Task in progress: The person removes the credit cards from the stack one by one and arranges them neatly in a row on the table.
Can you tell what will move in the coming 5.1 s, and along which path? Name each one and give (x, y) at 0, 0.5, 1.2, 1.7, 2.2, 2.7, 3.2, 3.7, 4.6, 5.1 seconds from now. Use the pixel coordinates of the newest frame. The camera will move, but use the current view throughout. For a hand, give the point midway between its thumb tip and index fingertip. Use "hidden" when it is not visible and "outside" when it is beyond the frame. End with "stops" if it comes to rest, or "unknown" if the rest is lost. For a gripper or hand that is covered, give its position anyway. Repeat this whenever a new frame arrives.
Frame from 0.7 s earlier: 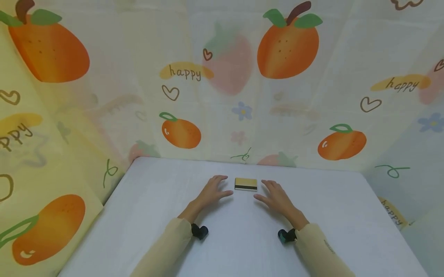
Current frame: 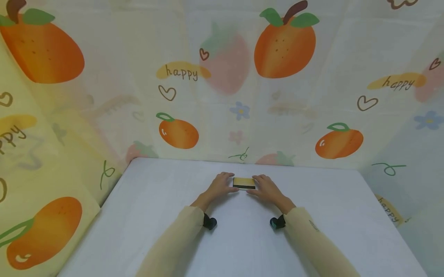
gold card with black stripe: (244, 183) (244, 183) (244, 183) (245, 182) (240, 188) (231, 200) (218, 210) (199, 214) (180, 214) (178, 213)
left hand: (232, 182) (233, 182) (235, 183) (234, 183) (230, 188) (220, 200) (207, 210) (189, 213) (169, 214) (168, 214)
right hand: (246, 184) (247, 184) (246, 184) (245, 185) (242, 189) (233, 201) (221, 210) (203, 214) (182, 213) (181, 213)

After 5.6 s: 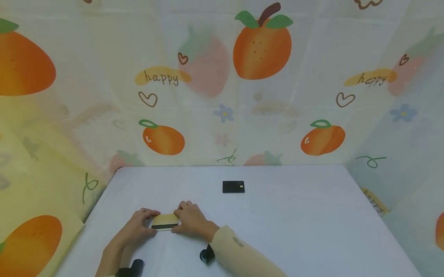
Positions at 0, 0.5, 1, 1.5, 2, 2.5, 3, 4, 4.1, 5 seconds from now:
left hand: (156, 223) (155, 222) (157, 212) (173, 201) (197, 192) (212, 187) (218, 186) (223, 187) stops
right hand: (169, 221) (170, 220) (175, 216) (197, 205) (225, 189) (236, 185) stops

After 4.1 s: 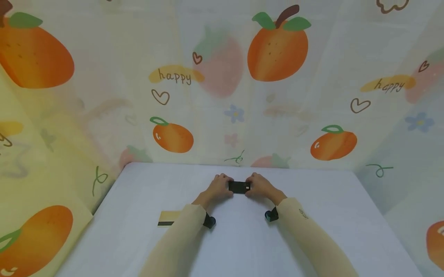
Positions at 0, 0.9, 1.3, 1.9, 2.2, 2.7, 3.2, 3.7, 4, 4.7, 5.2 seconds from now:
black chip card: (239, 187) (240, 186) (240, 189) (241, 188) (241, 188) (236, 193) (231, 198) (225, 203) (222, 204) (215, 209) (207, 212)
left hand: (229, 187) (230, 187) (231, 187) (231, 188) (230, 188) (225, 194) (220, 199) (213, 203) (209, 204) (204, 210) (197, 213)
right hand: (242, 188) (243, 188) (244, 187) (242, 189) (242, 190) (238, 194) (233, 199) (228, 203) (225, 205) (218, 209) (211, 212)

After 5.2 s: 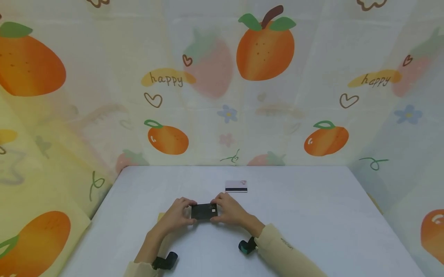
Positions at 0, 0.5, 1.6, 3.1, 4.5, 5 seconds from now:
black chip card: (204, 212) (198, 215) (194, 221) (199, 221) stops
left hand: (193, 212) (188, 216) (184, 219) (193, 206) (214, 191) (221, 188)
right hand: (207, 212) (202, 216) (197, 219) (205, 212) (231, 191) (238, 187)

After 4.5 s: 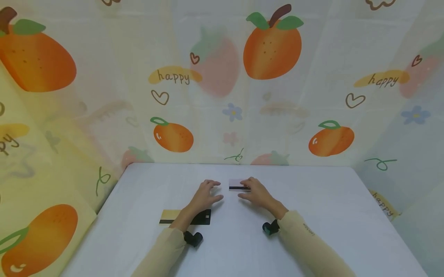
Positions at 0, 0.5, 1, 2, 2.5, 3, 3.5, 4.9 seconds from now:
left hand: (218, 189) (225, 186) (229, 184) (230, 184) (230, 185) (230, 184) (231, 185) (228, 188)

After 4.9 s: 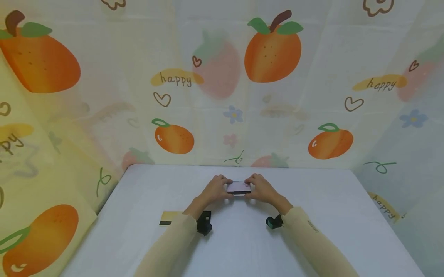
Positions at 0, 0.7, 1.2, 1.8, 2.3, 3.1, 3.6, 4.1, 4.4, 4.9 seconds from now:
pale pink card with black stripe: (239, 188) (237, 199) (236, 203) (231, 212) (225, 216) (222, 218) stops
left hand: (229, 189) (226, 199) (225, 205) (219, 214) (214, 217) (211, 218) stops
right hand: (240, 189) (238, 201) (238, 205) (232, 214) (227, 217) stops

